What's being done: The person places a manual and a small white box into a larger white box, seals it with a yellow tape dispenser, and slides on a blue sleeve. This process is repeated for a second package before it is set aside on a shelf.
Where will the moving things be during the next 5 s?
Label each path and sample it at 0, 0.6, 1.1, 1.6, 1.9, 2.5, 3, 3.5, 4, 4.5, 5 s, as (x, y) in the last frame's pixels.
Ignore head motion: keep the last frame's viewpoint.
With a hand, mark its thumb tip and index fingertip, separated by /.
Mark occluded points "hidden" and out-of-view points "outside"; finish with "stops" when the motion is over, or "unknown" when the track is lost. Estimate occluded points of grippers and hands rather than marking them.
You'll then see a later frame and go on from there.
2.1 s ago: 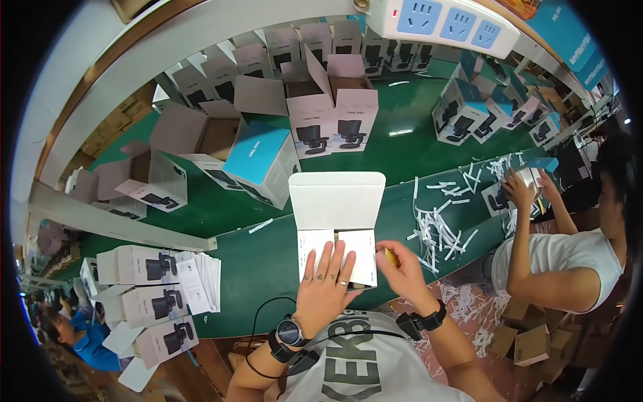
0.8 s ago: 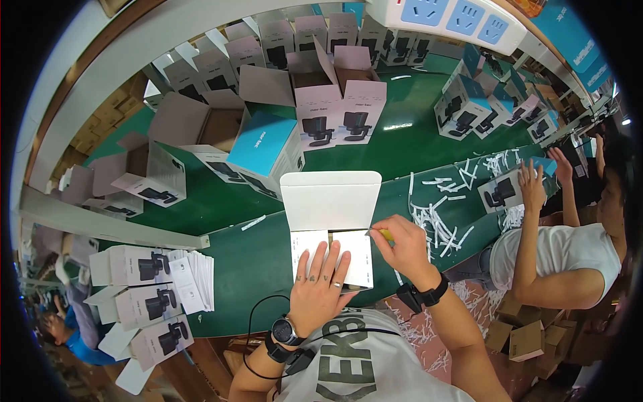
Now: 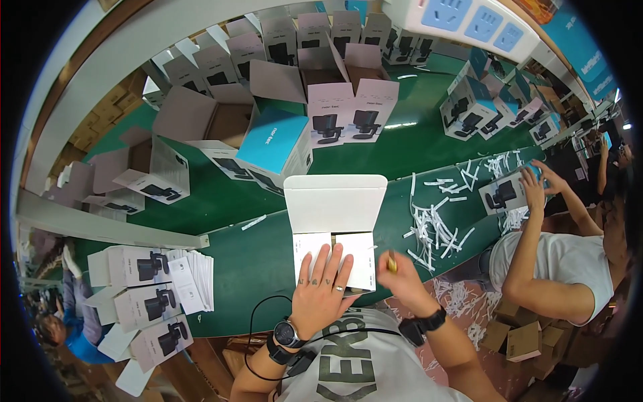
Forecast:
white product box with blue lid: (334, 254) (338, 254) (340, 247) (340, 241) (337, 244) (311, 252) (298, 264) (295, 270) (293, 266) (289, 263) (288, 262)
small yellow utility knife: (392, 263) (413, 282) (378, 270) (333, 254) (304, 242) (312, 267) (320, 289) (285, 287) (253, 283) (316, 316) (305, 314)
left hand: (357, 295)/(350, 258) (357, 294)/(350, 259) (343, 291)/(348, 266) (341, 287)/(345, 265) (333, 288)/(335, 269) (306, 292)/(308, 265) (275, 296)/(275, 284) (264, 299)/(267, 287) (264, 300)/(266, 285) (259, 296)/(248, 270) (258, 296)/(251, 270)
right hand: (379, 272)/(386, 271) (400, 285)/(404, 281) (319, 238)/(320, 229) (311, 234)/(313, 230) (296, 246)/(296, 240) (337, 223)/(343, 203) (308, 297)/(305, 277) (238, 279)/(232, 274) (247, 293)/(242, 286) (302, 309)/(303, 283) (297, 300)/(295, 287)

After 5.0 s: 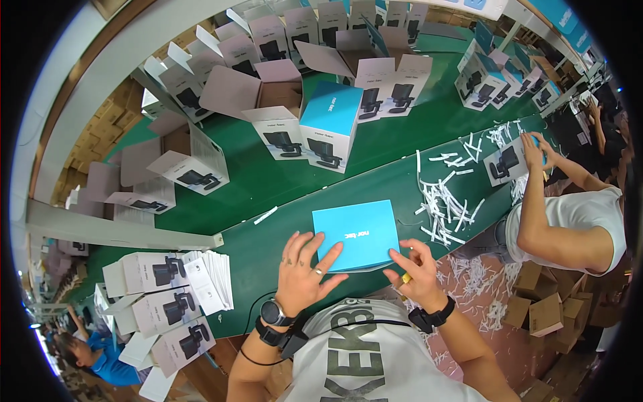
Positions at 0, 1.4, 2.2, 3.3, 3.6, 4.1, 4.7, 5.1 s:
white product box with blue lid: (355, 237) (305, 197) (360, 125) stops
white product box with blue lid: (407, 81) (407, 81) (407, 81) (415, 205) (379, 229) (367, 228) (333, 229) (333, 235)
small yellow utility knife: (406, 278) (435, 259) hidden hidden (433, 261) (412, 248) (383, 230) (390, 209)
folded white paper manual: (203, 284) hidden hidden (189, 290) (183, 282) (330, 223) hidden hidden
left hand: (347, 275)/(343, 242) (292, 239)/(286, 174) (366, 69)/(358, 62) (205, 293)/(189, 293) (193, 291)/(184, 284) (334, 239)/(322, 228) (367, 263)/(357, 218) (364, 267)/(352, 227)
right hand: (389, 268)/(391, 250) (421, 253)/(418, 245) (461, 238)/(457, 236) (447, 211)/(445, 208) (415, 276)/(417, 249) (391, 263)/(407, 227) (367, 234)/(373, 212) (382, 210)/(385, 202)

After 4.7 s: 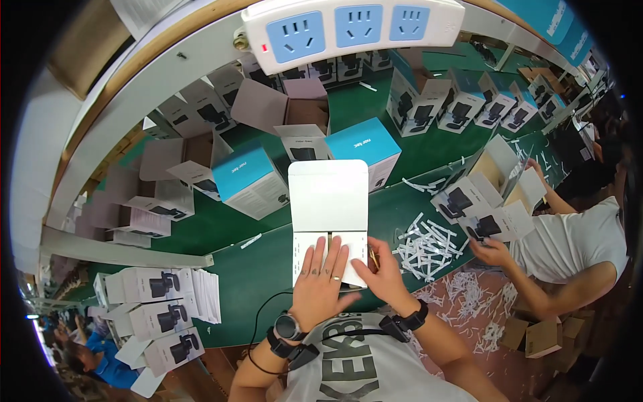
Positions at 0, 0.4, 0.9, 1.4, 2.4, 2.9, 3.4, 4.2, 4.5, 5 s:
white product box with blue lid: (331, 253) (325, 260) (319, 262) (312, 265) (303, 265) (299, 268) (285, 284) (263, 294) (265, 290) (270, 282)
small yellow utility knife: (375, 259) (380, 241) (370, 269) (380, 263) (290, 256) (357, 249) (323, 270) (266, 304) (300, 299) (327, 316)
left hand: (355, 290)/(347, 248) (354, 293)/(342, 256) (347, 295)/(336, 258) (336, 301)/(329, 266) (322, 300)/(325, 280) (317, 300)/(318, 278) (303, 314)/(297, 285) (285, 313)/(279, 296) (286, 310)/(274, 285) (267, 312)/(250, 282)
right hand: (359, 262)/(367, 242) (372, 241)/(376, 234) (358, 268)/(361, 261) (363, 270)/(369, 256) (284, 258)/(282, 251) (335, 250)/(339, 238) (341, 275)/(330, 271) (266, 313)/(258, 306) (287, 303)/(281, 296) (309, 310)/(308, 294)

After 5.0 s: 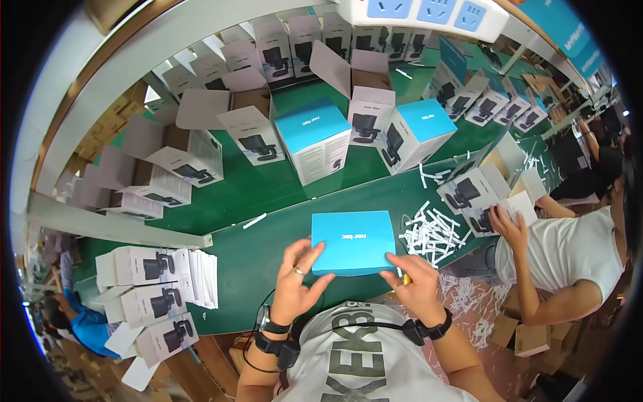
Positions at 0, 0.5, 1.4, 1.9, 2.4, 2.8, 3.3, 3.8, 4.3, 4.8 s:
white product box with blue lid: (352, 243) (344, 248) (335, 241) (206, 179) stops
white product box with blue lid: (370, 111) (370, 111) (370, 111) (370, 111) (381, 105) (390, 181) (354, 241) (270, 281) (249, 287) (249, 287)
small yellow utility knife: (406, 278) (390, 290) hidden hidden hidden hidden hidden (365, 278) (363, 298) (367, 293)
folded white paper manual: (185, 276) (185, 276) (185, 276) (185, 276) (185, 276) (185, 276) (185, 276) (177, 273) (213, 341) (237, 317)
left hand: (336, 281)/(323, 245) (322, 282)/(325, 252) (334, 275)/(331, 225) (195, 194)/(173, 168) (364, 96)/(364, 91) (347, 221)/(363, 215) (142, 305)/(135, 296) (186, 287)/(182, 284) (230, 333)/(220, 316) (252, 319)/(212, 294)
right hand: (383, 275)/(389, 256) (380, 279)/(380, 266) (354, 272)/(355, 262) (403, 277)/(400, 277) (386, 161)/(388, 145) (422, 174)/(412, 164) (389, 244)/(388, 237) (353, 285)/(352, 277) (349, 300)/(349, 293) (353, 296)/(352, 288)

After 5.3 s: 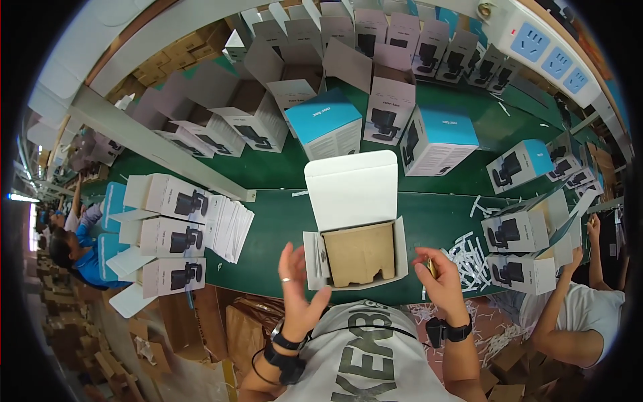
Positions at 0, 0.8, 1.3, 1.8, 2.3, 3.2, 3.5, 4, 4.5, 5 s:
white product box with blue lid: (357, 253) (361, 247) (364, 244) (367, 245) (367, 247) (345, 245) (333, 235) (337, 237) (320, 253) (315, 255)
small yellow utility knife: (432, 268) (417, 235) (418, 237) (440, 254) (402, 250) (323, 239) (321, 242) (325, 249) (330, 256) (301, 249)
right hand: (415, 268)/(416, 254) (408, 233)/(413, 228) (407, 235)/(414, 230) (419, 253)/(427, 245) (458, 240)/(461, 231) (315, 242)/(317, 236) (332, 239)/(331, 228) (384, 194)/(376, 185) (330, 260)/(318, 243) (293, 258)/(290, 251)

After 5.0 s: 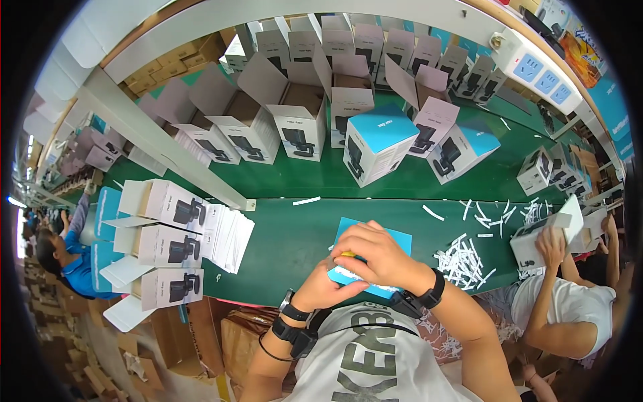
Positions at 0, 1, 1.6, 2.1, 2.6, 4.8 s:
white product box with blue lid: (371, 258) (369, 250) (373, 243) (371, 244) (389, 233) (430, 148)
white product box with blue lid: (431, 121) (431, 121) (431, 121) (431, 121) (431, 121) (461, 251)
small yellow utility knife: (348, 254) (415, 293) (404, 292) (387, 286) (425, 273) hidden
left hand: (364, 290)/(364, 267) (339, 284)/(336, 250) (346, 276)/(354, 241) (361, 276)/(373, 234) (370, 266)/(384, 226) (417, 253)/(437, 249)
right hand: (340, 263)/(337, 257) (392, 286)/(401, 265) (396, 277)/(397, 265) (375, 278)/(380, 263) (413, 262)/(416, 254) (467, 263)/(472, 251)

